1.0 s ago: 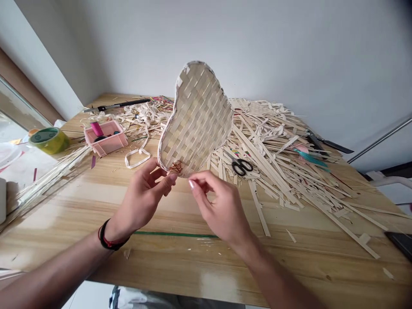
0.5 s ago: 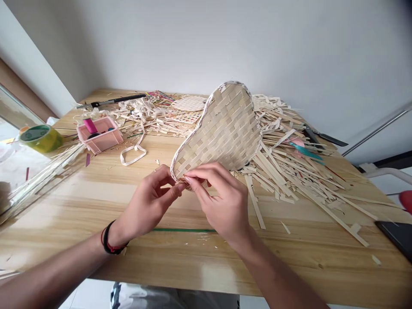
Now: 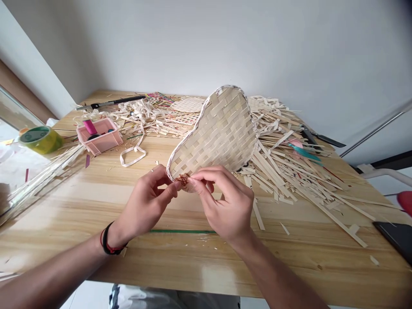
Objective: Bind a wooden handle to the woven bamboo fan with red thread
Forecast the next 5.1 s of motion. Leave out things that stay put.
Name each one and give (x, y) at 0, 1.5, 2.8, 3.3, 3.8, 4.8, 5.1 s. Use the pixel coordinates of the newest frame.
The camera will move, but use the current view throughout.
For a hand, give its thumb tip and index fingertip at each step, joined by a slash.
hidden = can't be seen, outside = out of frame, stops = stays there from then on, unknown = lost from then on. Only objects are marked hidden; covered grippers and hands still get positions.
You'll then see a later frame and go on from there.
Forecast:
woven bamboo fan with handle: (218, 136) (192, 116) (207, 116) (223, 117) (235, 124) (201, 114) (202, 115)
left hand: (186, 181)/(184, 184) (168, 166)/(164, 174) (177, 175)/(172, 180) (178, 179)/(177, 186) (177, 181)/(179, 190) (173, 172)/(169, 180) (175, 173)/(170, 181)
right hand: (195, 177)/(191, 181) (184, 181)/(182, 185) (187, 181)/(187, 191) (188, 180)/(188, 190) (187, 178)/(188, 190) (184, 183)/(186, 193) (183, 185)/(186, 195)

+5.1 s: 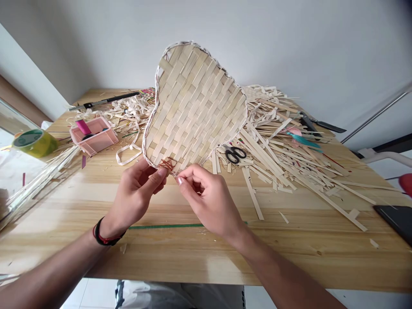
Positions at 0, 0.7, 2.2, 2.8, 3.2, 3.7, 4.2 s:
woven bamboo fan with handle: (193, 107) (209, 94) (227, 127) (230, 123) (218, 128) (217, 127) (189, 118)
left hand: (169, 169)/(165, 177) (173, 174)/(172, 183) (168, 173)/(152, 167) (178, 175)/(177, 177) (177, 174)/(175, 180) (178, 176)/(174, 183) (166, 163)/(161, 168)
right hand: (177, 180)/(181, 190) (180, 177)/(178, 187) (173, 185)/(166, 183) (182, 175)/(174, 175) (183, 175)/(174, 181) (181, 176)/(172, 182) (177, 181)/(174, 188)

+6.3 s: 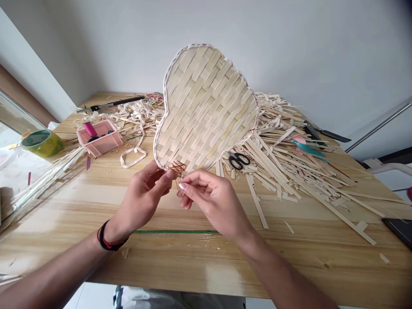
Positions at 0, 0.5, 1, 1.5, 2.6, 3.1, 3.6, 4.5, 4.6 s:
woven bamboo fan with handle: (205, 110) (208, 107) (211, 105) (212, 107) (212, 108) (214, 104) (212, 107) (217, 116) (223, 117)
left hand: (177, 172)/(174, 179) (180, 175)/(178, 182) (181, 176)/(180, 180) (183, 176)/(183, 178) (184, 176)/(181, 180) (183, 177)/(183, 180) (183, 177)/(183, 181) (183, 179)/(179, 186) (183, 181)/(179, 187)
right hand: (176, 185)/(181, 189) (178, 182)/(181, 187) (180, 181)/(182, 183) (182, 182)/(185, 186) (180, 184)/(183, 190) (182, 182)/(185, 189) (186, 179)/(187, 187) (186, 179)/(187, 178) (186, 178)/(187, 178)

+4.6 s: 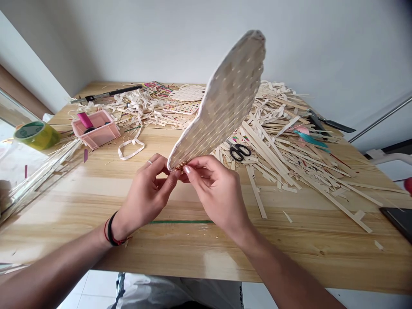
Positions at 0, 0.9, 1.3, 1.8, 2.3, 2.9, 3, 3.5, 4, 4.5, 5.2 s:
woven bamboo fan with handle: (224, 103) (237, 122) (219, 118) (213, 113) (210, 111) (211, 107) (211, 106) (213, 106) (214, 105) (217, 109) (214, 119)
left hand: (182, 172)/(177, 179) (179, 175)/(178, 184) (183, 173)/(182, 177) (187, 169)/(179, 175) (185, 168)/(182, 170) (182, 169)/(179, 172) (182, 169)/(179, 172) (182, 170)/(179, 172) (181, 170)/(180, 171) (182, 170)/(180, 173) (178, 174)/(179, 178)
right hand: (185, 169)/(186, 168) (188, 169)/(188, 171) (200, 161)/(203, 162) (193, 166)/(190, 168) (196, 165)/(190, 171) (193, 165)/(187, 167) (193, 165)/(187, 167) (192, 166)/(185, 171) (190, 166)/(184, 172) (190, 166)/(183, 171) (190, 169)/(182, 177)

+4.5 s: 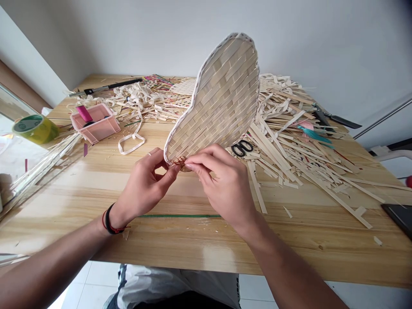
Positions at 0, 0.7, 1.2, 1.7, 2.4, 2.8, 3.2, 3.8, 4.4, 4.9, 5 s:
woven bamboo fan with handle: (220, 101) (216, 112) (214, 116) (204, 102) (196, 102) (195, 104) (194, 108) (191, 105) (198, 106) (197, 102) (197, 102)
needle with red thread: (183, 162) (182, 167) (180, 169) (186, 163) (179, 168) (182, 167) (182, 168) (187, 165) (193, 159) (181, 170) (181, 170)
left hand: (183, 165)/(181, 168) (179, 168)/(180, 172) (180, 165)/(179, 174) (175, 159)/(176, 165) (180, 157)/(175, 167) (182, 157)/(175, 168) (181, 156)/(174, 167) (177, 152)/(171, 164) (179, 158)/(175, 166) (176, 155)/(171, 167) (176, 156)/(171, 168)
right hand: (191, 161)/(184, 165) (191, 163)/(183, 172) (187, 167)/(182, 171) (190, 165)/(192, 175) (182, 171)/(187, 176) (185, 169)/(185, 174) (186, 172)/(183, 176) (194, 165)/(191, 170) (198, 158)/(202, 161) (183, 172)/(185, 175) (183, 172)/(185, 177)

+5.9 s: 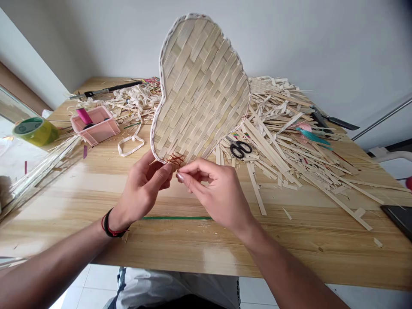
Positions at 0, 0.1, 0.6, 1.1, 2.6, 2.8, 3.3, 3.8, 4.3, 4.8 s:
woven bamboo fan with handle: (198, 93) (199, 93) (205, 86) (204, 87) (211, 101) (211, 106) (207, 111) (209, 115) (204, 118) (211, 116)
needle with red thread: (177, 173) (177, 173) (179, 170) (179, 169) (183, 164) (182, 165) (182, 163) (181, 164) (177, 167) (174, 172)
left hand: (173, 164)/(171, 166) (174, 165)/(172, 168) (179, 166)/(175, 170) (175, 164)/(174, 168) (177, 168)/(176, 174) (177, 169)/(177, 173) (176, 172)/(179, 173) (171, 168)/(179, 168) (171, 166)/(178, 170) (171, 165)/(181, 167)
right hand: (178, 175)/(177, 179) (178, 176)/(177, 180) (181, 176)/(179, 181) (182, 171)/(181, 177) (195, 162)/(184, 170) (196, 162)/(184, 171) (200, 160)/(182, 167) (199, 161)/(182, 166) (186, 168)/(177, 171) (183, 171)/(172, 180)

